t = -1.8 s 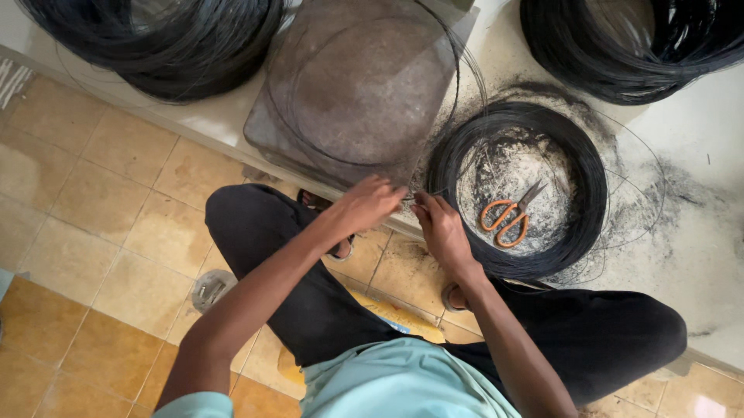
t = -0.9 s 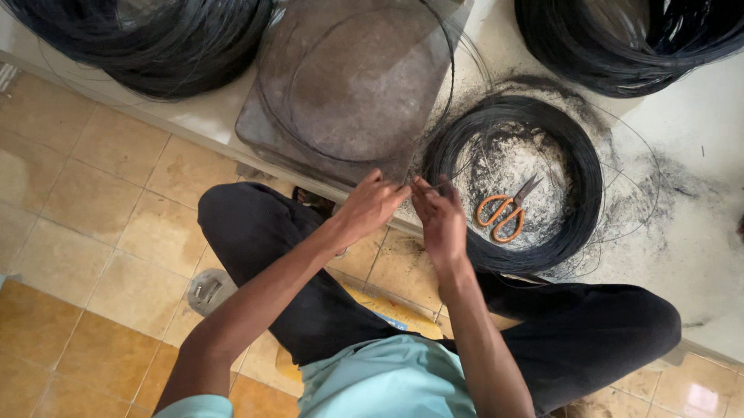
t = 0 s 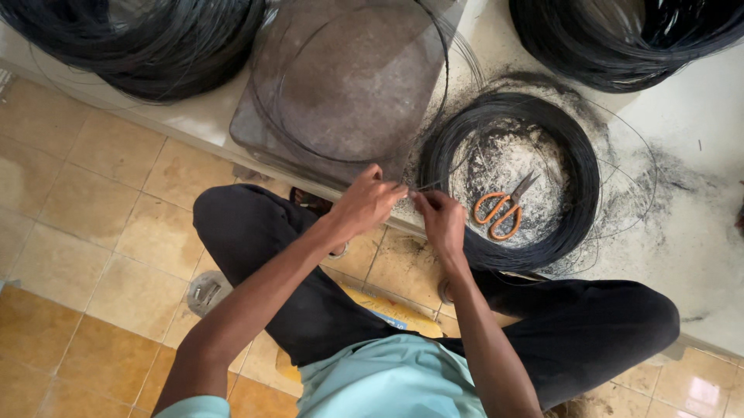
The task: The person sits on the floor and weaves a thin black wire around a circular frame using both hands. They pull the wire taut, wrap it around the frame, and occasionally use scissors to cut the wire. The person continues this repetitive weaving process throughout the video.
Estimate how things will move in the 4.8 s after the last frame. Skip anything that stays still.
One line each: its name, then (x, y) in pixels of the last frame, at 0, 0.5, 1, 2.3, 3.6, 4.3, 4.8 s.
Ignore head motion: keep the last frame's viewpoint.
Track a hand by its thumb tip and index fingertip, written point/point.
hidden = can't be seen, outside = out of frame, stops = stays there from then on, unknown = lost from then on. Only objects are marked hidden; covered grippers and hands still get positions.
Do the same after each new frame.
right hand: (409, 196)/(413, 199) (445, 173)/(417, 189) (407, 199)/(413, 208) (410, 203)/(409, 193) (448, 178)/(418, 194) (406, 201)/(405, 193) (410, 194)/(409, 192)

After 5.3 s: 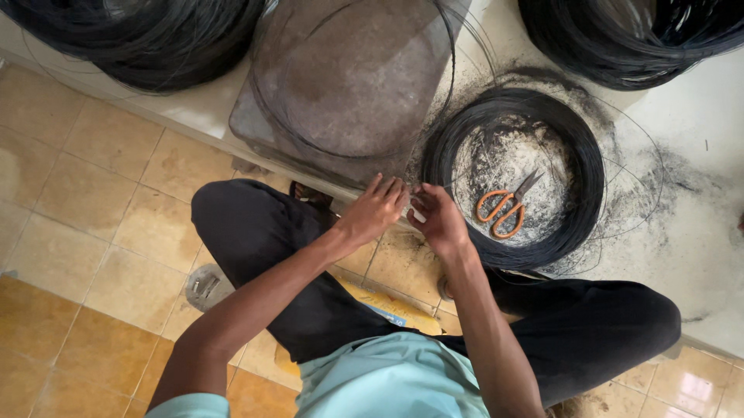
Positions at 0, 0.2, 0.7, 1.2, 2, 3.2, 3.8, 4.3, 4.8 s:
loose loop of thin black wire strands: (355, 81) (354, 82) (357, 83) (355, 81) (357, 83) (364, 69) stops
left hand: (398, 203)/(404, 190) (396, 204)/(405, 190) (396, 198)/(404, 185) (391, 203)/(402, 191) (361, 230)/(377, 188) (424, 181)/(432, 159) (424, 168)/(428, 158) (438, 160)/(448, 140) (444, 163)/(448, 149)
right hand: (425, 184)/(417, 189) (424, 189)/(414, 190) (421, 191)/(416, 190) (446, 186)/(423, 172) (468, 143)/(465, 134) (424, 183)/(424, 169) (419, 199)/(420, 174) (431, 198)/(428, 187) (467, 151)/(447, 160)

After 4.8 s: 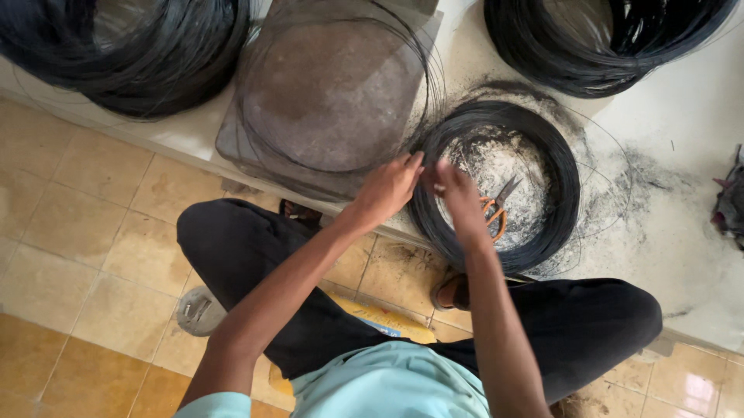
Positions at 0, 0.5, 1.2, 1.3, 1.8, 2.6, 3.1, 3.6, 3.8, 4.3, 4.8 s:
left hand: (421, 173)/(424, 159) (390, 208)/(405, 190) (347, 209)/(350, 198) (355, 211)/(335, 210) (356, 215)/(357, 212) (366, 171)/(373, 160) (385, 204)/(401, 179) (380, 201)/(398, 183) (382, 195)/(399, 182) (375, 197)/(391, 192) (379, 196)/(387, 190)
right hand: (437, 160)/(422, 169) (437, 158)/(437, 153) (419, 166)/(424, 163) (419, 165)/(424, 162) (432, 160)/(434, 158) (432, 168)/(433, 170) (435, 165)/(435, 168) (386, 204)/(378, 190) (368, 241)/(363, 230) (421, 191)/(413, 186) (411, 171)/(408, 166)

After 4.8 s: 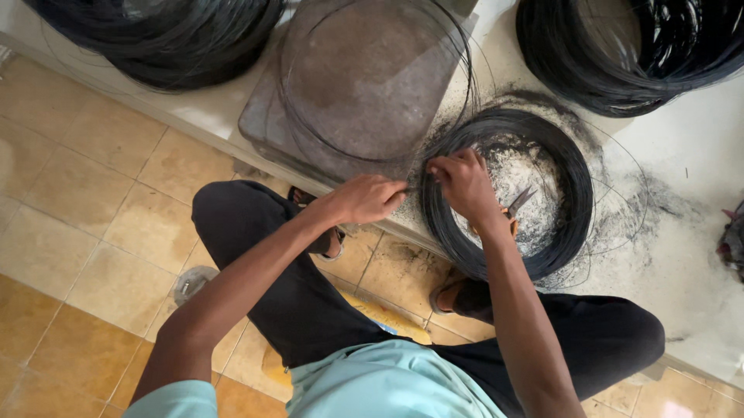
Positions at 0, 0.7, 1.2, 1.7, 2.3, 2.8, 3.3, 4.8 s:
left hand: (401, 193)/(408, 188) (399, 191)/(408, 186) (404, 195)/(414, 184) (393, 190)/(413, 176) (396, 202)/(425, 188) (402, 200)/(413, 193) (398, 203)/(414, 185) (406, 194)/(413, 185)
right hand: (434, 171)/(431, 166) (417, 186)/(414, 168) (423, 170)/(416, 168) (429, 185)/(425, 182) (423, 177)/(422, 184) (421, 182)/(419, 173) (434, 182)/(423, 174) (431, 172)/(444, 177)

